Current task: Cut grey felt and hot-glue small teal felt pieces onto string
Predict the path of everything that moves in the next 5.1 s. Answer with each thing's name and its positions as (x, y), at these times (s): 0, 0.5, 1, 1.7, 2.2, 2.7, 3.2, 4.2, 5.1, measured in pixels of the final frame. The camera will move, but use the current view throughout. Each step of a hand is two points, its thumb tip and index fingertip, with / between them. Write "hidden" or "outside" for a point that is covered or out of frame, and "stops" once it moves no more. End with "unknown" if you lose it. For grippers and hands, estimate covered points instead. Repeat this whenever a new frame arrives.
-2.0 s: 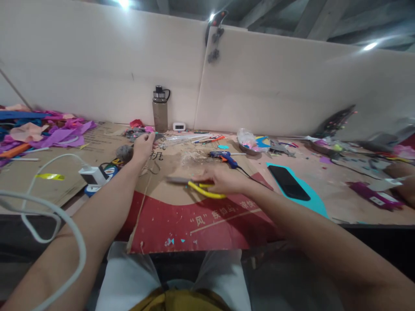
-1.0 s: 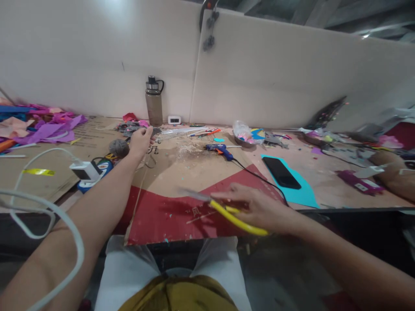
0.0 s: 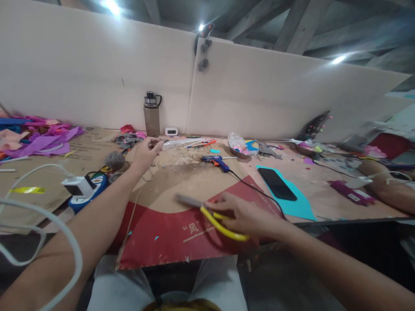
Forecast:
yellow-handled scissors: (206, 211) (212, 191) (199, 189) stops
grey felt crescent: (154, 143) (158, 150) (172, 166) stops
left hand: (163, 143)/(160, 143) (168, 153)/(163, 149) (158, 144)/(157, 144) (181, 153)/(177, 153) (183, 151)/(177, 157) (153, 131)/(154, 135) (181, 153)/(177, 152) (179, 147)/(176, 157) (180, 158)/(185, 159)
right hand: (223, 220)/(205, 205) (226, 199)/(214, 186) (184, 155)/(179, 154) (177, 151)/(179, 148) (175, 150)/(175, 143) (188, 146)/(186, 143) (178, 148)/(178, 148) (179, 145)/(170, 147) (178, 155)/(177, 154)

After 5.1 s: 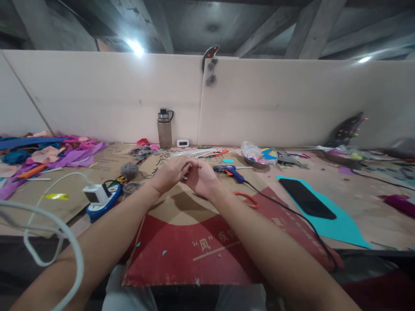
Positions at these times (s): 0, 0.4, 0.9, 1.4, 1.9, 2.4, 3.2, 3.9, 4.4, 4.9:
left hand: (190, 166)/(195, 166) (187, 162)/(189, 162) (189, 160)/(188, 166) (189, 159)/(194, 161) (190, 160)/(194, 156) (194, 166)/(198, 159) (192, 173)/(204, 156) (194, 174)/(205, 157) (193, 172)/(204, 156) (191, 165)/(200, 155)
right hand: (188, 163)/(187, 161) (183, 162)/(180, 161) (187, 159)/(187, 162) (193, 157)/(191, 158) (198, 154)/(195, 155) (200, 158)/(198, 159) (198, 157)/(195, 158) (197, 158)/(193, 158) (198, 154)/(196, 156) (202, 153)/(200, 155)

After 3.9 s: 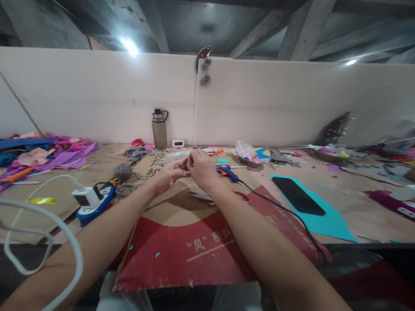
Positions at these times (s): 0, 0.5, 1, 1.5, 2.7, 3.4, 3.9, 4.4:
grey felt crescent: (177, 176) (177, 176) (177, 176) (177, 176) (146, 153) (145, 154) (148, 157) (148, 158)
left hand: (188, 175)/(199, 158) (187, 173)/(199, 156) (186, 166)/(195, 156) (176, 153)/(179, 153) (147, 144)/(153, 147) (147, 145)/(151, 148) (146, 144)/(154, 149) (149, 147)/(155, 151)
right hand: (192, 159)/(187, 159) (193, 155)/(191, 157) (197, 153)/(195, 156) (198, 153)/(197, 157) (166, 179)/(172, 170) (166, 186)/(173, 178) (187, 171)/(184, 172) (186, 170)/(186, 174)

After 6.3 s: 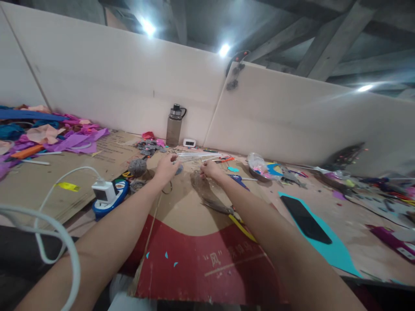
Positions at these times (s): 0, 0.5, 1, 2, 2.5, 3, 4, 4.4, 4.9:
left hand: (180, 161)/(180, 158) (194, 141)/(194, 142) (161, 141)/(162, 143) (153, 140)/(157, 144) stops

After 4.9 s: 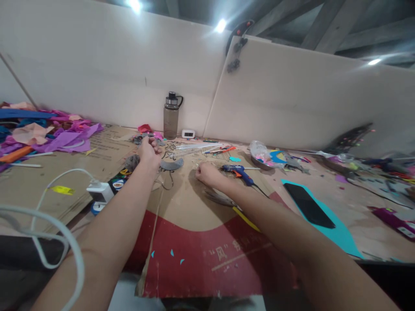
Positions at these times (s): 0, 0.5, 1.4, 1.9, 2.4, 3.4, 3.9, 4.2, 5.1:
grey felt crescent: (172, 165) (172, 165) (172, 165) (172, 165) (177, 157) (187, 140) (197, 149) (204, 148) (205, 149)
left hand: (150, 136)/(152, 139) (151, 136)/(153, 139) (151, 136)/(154, 139) (168, 136)/(167, 140) (178, 163)/(175, 160) (185, 134)/(196, 135) (195, 138)/(196, 142) (207, 144)/(205, 146) (210, 150)/(206, 146)
right hand: (200, 172)/(200, 175) (200, 175)/(200, 178) (198, 173)/(199, 170) (200, 172)/(201, 175) (194, 169)/(195, 173) (201, 170)/(198, 169) (202, 165)/(208, 159) (213, 160)/(210, 158) (223, 163)/(221, 153)

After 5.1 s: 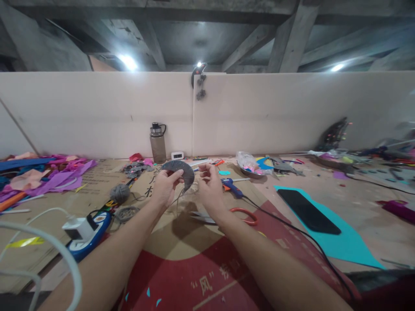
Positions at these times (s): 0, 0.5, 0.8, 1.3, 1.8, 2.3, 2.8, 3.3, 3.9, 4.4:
grey felt crescent: (184, 170) (182, 169) (189, 173) (190, 171) (191, 172) (191, 171) (187, 174) (189, 178) stops
left hand: (185, 170)/(183, 167) (187, 173)/(184, 170) (183, 170)/(182, 163) (188, 177)/(186, 165) (190, 180)/(189, 165) (188, 175)/(187, 167) (181, 169)/(178, 166) (184, 171)/(182, 168) stops
right hand: (201, 181)/(197, 172) (193, 177)/(193, 169) (198, 174)/(192, 171) (204, 170)/(198, 169) (207, 172)/(200, 169) (203, 171)/(199, 168) (194, 179)/(192, 165) (193, 176)/(196, 165) (191, 179)/(193, 171) (191, 177)/(194, 170)

